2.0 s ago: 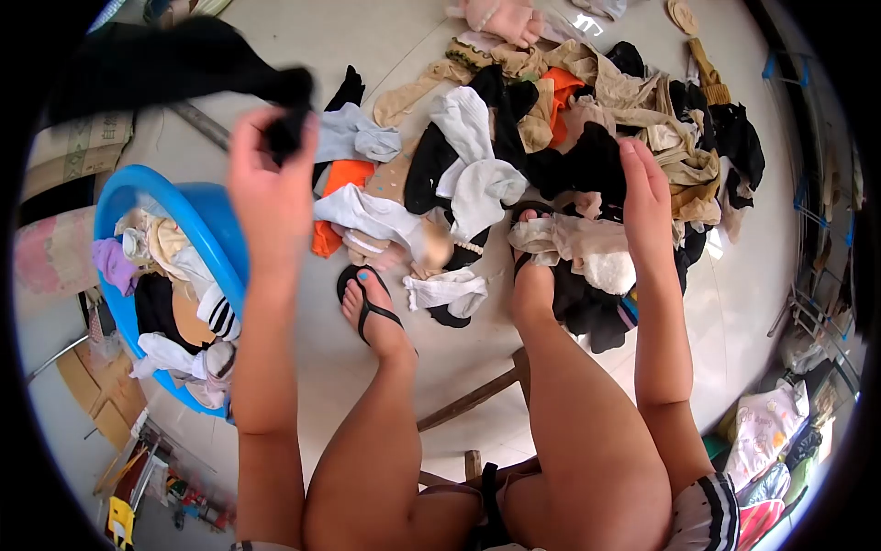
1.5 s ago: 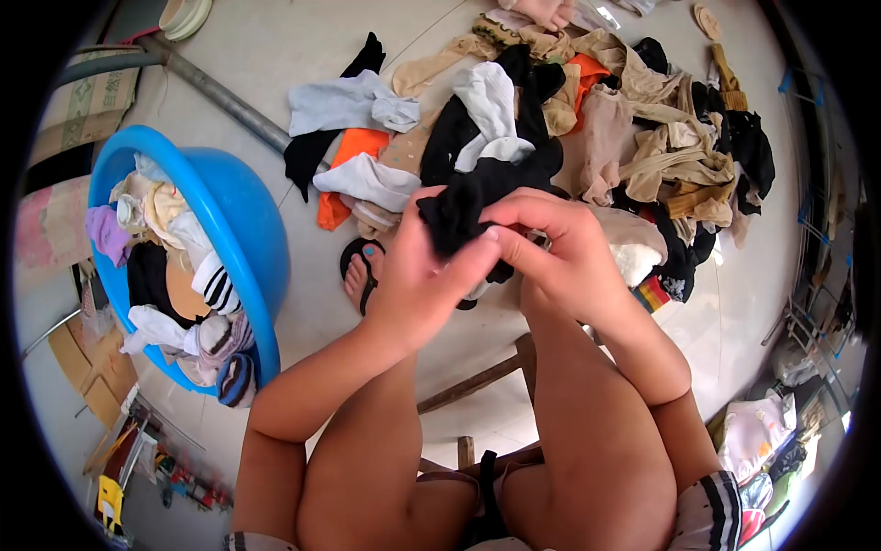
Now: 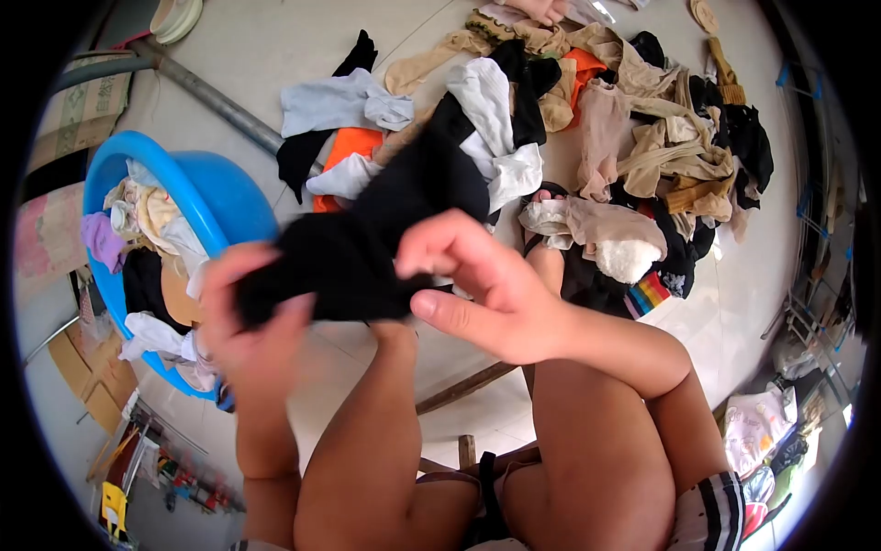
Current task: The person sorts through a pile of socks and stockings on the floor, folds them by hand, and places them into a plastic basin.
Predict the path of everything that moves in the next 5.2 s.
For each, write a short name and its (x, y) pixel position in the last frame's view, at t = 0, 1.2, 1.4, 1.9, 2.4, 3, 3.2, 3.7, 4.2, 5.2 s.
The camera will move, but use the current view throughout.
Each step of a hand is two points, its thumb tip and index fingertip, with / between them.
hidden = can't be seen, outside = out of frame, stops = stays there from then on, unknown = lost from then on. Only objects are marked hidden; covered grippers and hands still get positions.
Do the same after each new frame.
long black socks: (372, 234) (155, 264) stops
black ankle sock: hidden (363, 268) (332, 280) (379, 287) (410, 374) (346, 247) (364, 268) (427, 365) (416, 310) (445, 297)
black sock with white stripes: (464, 216) (464, 216) (464, 216) (464, 216) (464, 216) (469, 225) (471, 213) (441, 248) (345, 273) (162, 301)
off-white ankle sock: (515, 175) (515, 175) (513, 158) (606, 85) stops
white ribbed frilly sock: (451, 271) (451, 271) (451, 271) (451, 271) (451, 271) (451, 271) (454, 260) (476, 237) (498, 214) (498, 214)
left hand: (308, 294)/(274, 243) (300, 270)/(298, 247) (311, 281)/(290, 250) (368, 312)/(364, 291) (397, 405)/(395, 388) (316, 280)/(327, 252) (342, 290)/(342, 260) (409, 320)/(440, 289) (315, 265)/(363, 251) (434, 345)/(419, 332)
right hand: (423, 284)/(408, 265) (483, 225)/(485, 188) (541, 152)/(543, 126) (449, 306)/(430, 237) (476, 270)/(463, 234) (486, 230)/(481, 203) (496, 222)/(486, 196) (480, 297)/(467, 254) (437, 331)/(421, 302) (482, 270)/(480, 240)

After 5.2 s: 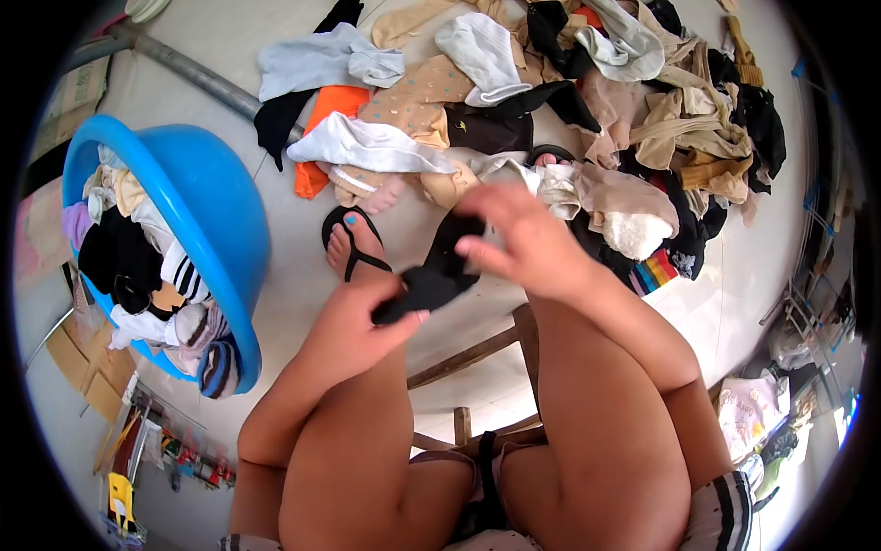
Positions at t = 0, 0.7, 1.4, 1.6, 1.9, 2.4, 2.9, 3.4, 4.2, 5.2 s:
black ankle sock: (438, 273) (437, 288) (427, 265) (430, 266) (435, 265) (427, 331) (435, 299) (425, 298) (440, 299) (117, 312)
white ribbed frilly sock: (507, 169) (501, 173) (552, 164) stops
cream embroidered sock: (557, 189) (557, 140) (540, 152) stops
fluffy white sock: (636, 230) (627, 224) (621, 220) (671, 187) (598, 264) stops
sheer pink stocking: (608, 114) (608, 114) (608, 114) (608, 114) (615, 114) (464, 264) (478, 191) (470, 202) stops
sheer taupe stocking: (624, 194) hidden hidden (685, 137) (641, 187) (641, 187) (641, 187) (626, 149) (553, 187) (79, 269)
left hand: (425, 328)/(408, 312) (441, 306)/(425, 287) (424, 284)/(434, 269) (432, 291)/(437, 280) (438, 292)/(440, 282) (436, 278)/(446, 229) (448, 278)/(440, 217) (433, 266)/(436, 257) (458, 287)/(459, 260) (78, 380)/(83, 352)
right hand: (479, 242)/(478, 208) (588, 124)/(563, 129) (624, 221)/(635, 178) (677, 183)/(675, 156) (630, 151)/(637, 132) (537, 260)/(524, 194) (477, 217)/(476, 200) (667, 157)/(656, 158) (647, 183)/(652, 153) (608, 216)/(614, 201)

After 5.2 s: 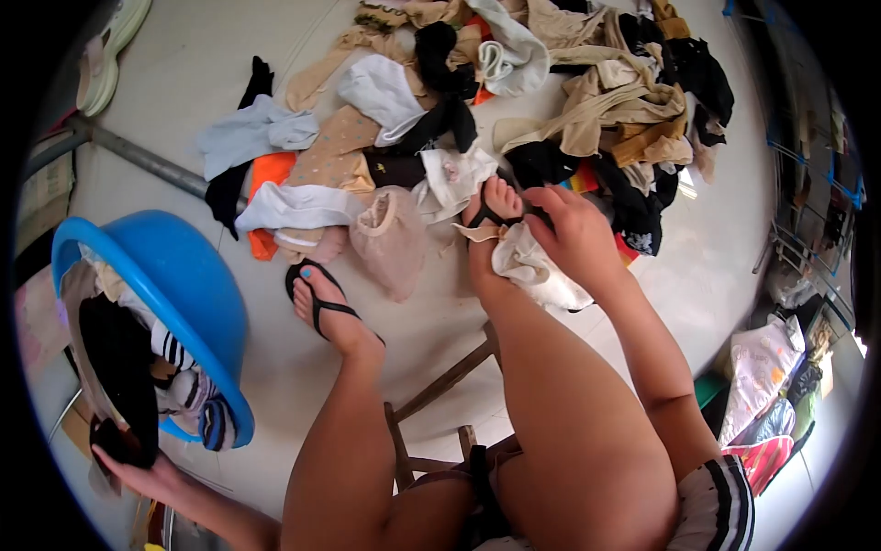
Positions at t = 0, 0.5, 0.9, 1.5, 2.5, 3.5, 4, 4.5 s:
black ankle sock: (121, 386) (304, 386) (394, 379) (376, 373) (416, 309) (405, 305) stops
sheer taupe stocking: (83, 351) (121, 386) stops
black rainbow-cuffed sock: (557, 168) (557, 164) (540, 157) (452, 68) (452, 68) (333, 179) (348, 175) (351, 242)
black rainbow-cuffed sock: (624, 248) (624, 248) (624, 248) hidden (443, 222) (291, 237) (308, 230) (333, 256)
grey sock with logo: hidden hidden hidden (558, 198) (532, 148) stops
left hand: (97, 445)/(97, 421) (318, 464)/(314, 398) (421, 403)/(417, 320) (410, 397)/(406, 322) (391, 320)/(398, 253) (303, 273)/(296, 241) (317, 289)/(293, 230) (288, 265)/(314, 227)
right hand: (533, 218)/(535, 201) (555, 195)/(559, 170) (546, 171)/(575, 151) (587, 218)/(587, 188) (461, 290)/(447, 267) (322, 319)/(293, 267) (336, 278)/(325, 264) (334, 192)/(308, 216)

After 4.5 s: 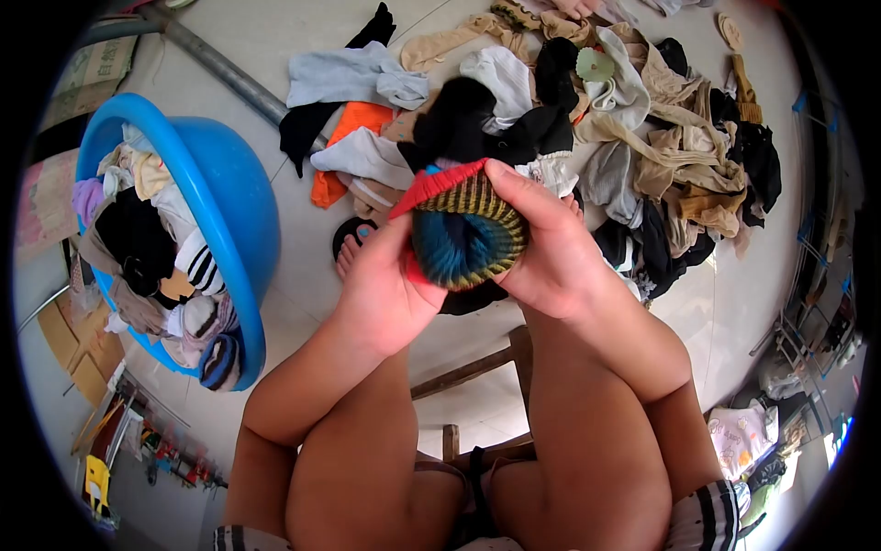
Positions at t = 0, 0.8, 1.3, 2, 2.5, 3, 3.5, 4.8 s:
white ribbed frilly sock: (524, 194) (524, 194) (524, 194) (430, 96) stops
cream embroidered sock: (553, 172) (553, 172) (553, 172) (380, 137) (340, 101) stops
black rainbow-cuffed sock: (482, 214) (613, 181) (82, 312) (154, 297) stops
black rainbow-cuffed sock: (461, 220) (603, 192) (83, 320) (159, 299) stops
grey sock with logo: (611, 179) hidden hidden hidden (558, 206) (523, 203) (560, 110) (442, 291)
grey sock with pale cuff: hidden hidden hidden hidden (556, 184) (421, 164) (327, 136) (433, 276)
left hand: (405, 214)/(445, 187) (468, 317)/(470, 174) (112, 334)/(84, 323) (342, 265)/(321, 193) (491, 290)/(492, 250) (377, 161)/(418, 152) (337, 153)/(293, 149) (418, 344)/(455, 261)
right hand: (496, 161)/(459, 173) (660, 157)/(674, 157) (561, 187)/(576, 135) (570, 194)/(584, 138) (579, 221)/(579, 202) (576, 208)/(563, 196) (601, 132)/(616, 104) (444, 192)/(424, 208)

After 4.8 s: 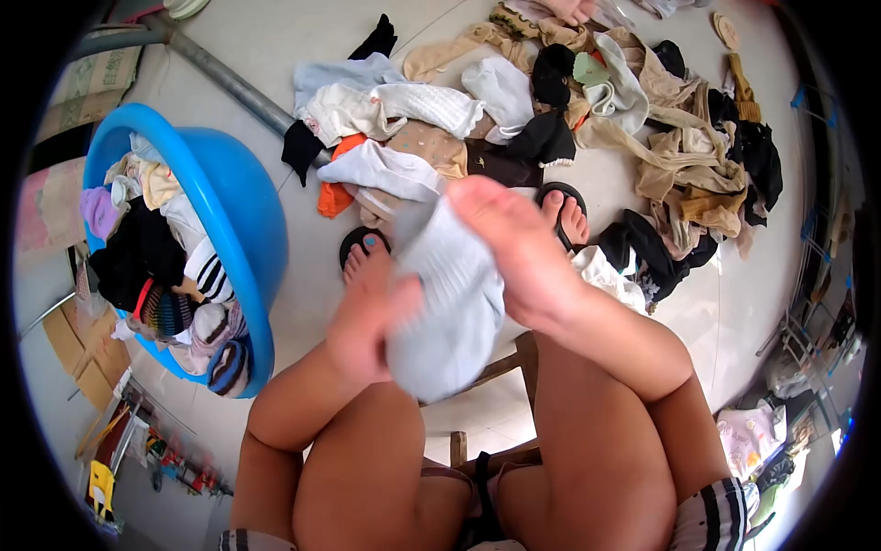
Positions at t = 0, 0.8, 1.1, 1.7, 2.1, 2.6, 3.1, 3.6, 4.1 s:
off-white ankle sock: (619, 85) (622, 88) (634, 77) (329, 249) (278, 238) (361, 262) (406, 218) (414, 214) (430, 230)
white ankle sock: (383, 169) (383, 169) (383, 169) (383, 169) (445, 145) (521, 122) (440, 222) (449, 224) (444, 244)
grey sock with logo: (447, 296) (76, 304) (154, 210) (166, 224) stops
grey sock with pale cuff: (438, 282) (70, 290) (144, 204) (151, 218) stops
left hand: (424, 347)/(459, 268) (147, 292)/(116, 271) (241, 269)/(180, 229) (279, 250)/(308, 222) (249, 265)/(257, 229) (365, 293)/(365, 255) (420, 228)/(442, 223) (453, 275)/(447, 252) (390, 231)/(425, 204)
right hand: (447, 200)/(429, 216) (603, 115)/(651, 99) (671, 106)/(654, 97) (426, 237)/(428, 207) (501, 151)/(473, 139) (518, 147)/(514, 114) (450, 274)/(458, 249) (442, 261)/(456, 258) (462, 175)/(432, 188)

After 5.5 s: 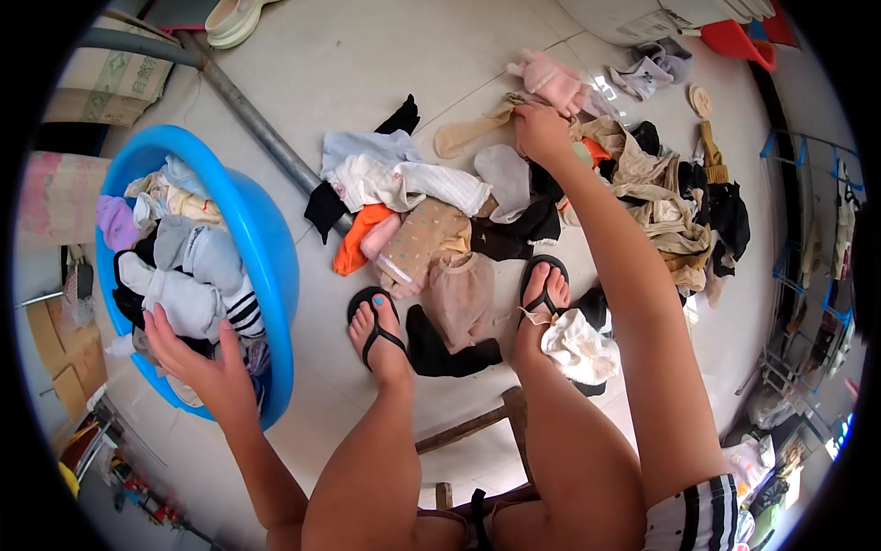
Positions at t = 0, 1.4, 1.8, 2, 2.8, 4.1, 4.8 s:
off-white ankle sock: (179, 296) (203, 302) stops
white ankle sock: (186, 300) (207, 306) stops
fluffy white sock: (580, 346) (580, 346) (580, 346) (580, 346) (580, 346) (580, 346) (614, 231)
bunch of beige stockings: (661, 207) (640, 164) (625, 155) stops
pale pink patterned socks: hidden (657, 276) (661, 279) (662, 264) (284, 356) (453, 329) (343, 282)
left hand: (216, 324)/(160, 304) (426, 371)/(432, 336) (429, 368)/(435, 333) (460, 375)/(464, 338) (236, 335)/(273, 292) (429, 329)/(436, 311) (361, 315)/(357, 290)
right hand: (520, 122)/(516, 114) (684, 262)/(694, 242) (673, 263)/(661, 257) (691, 287)/(655, 243) (593, 282)/(586, 269) (541, 295)/(528, 285) (634, 250)/(642, 235)

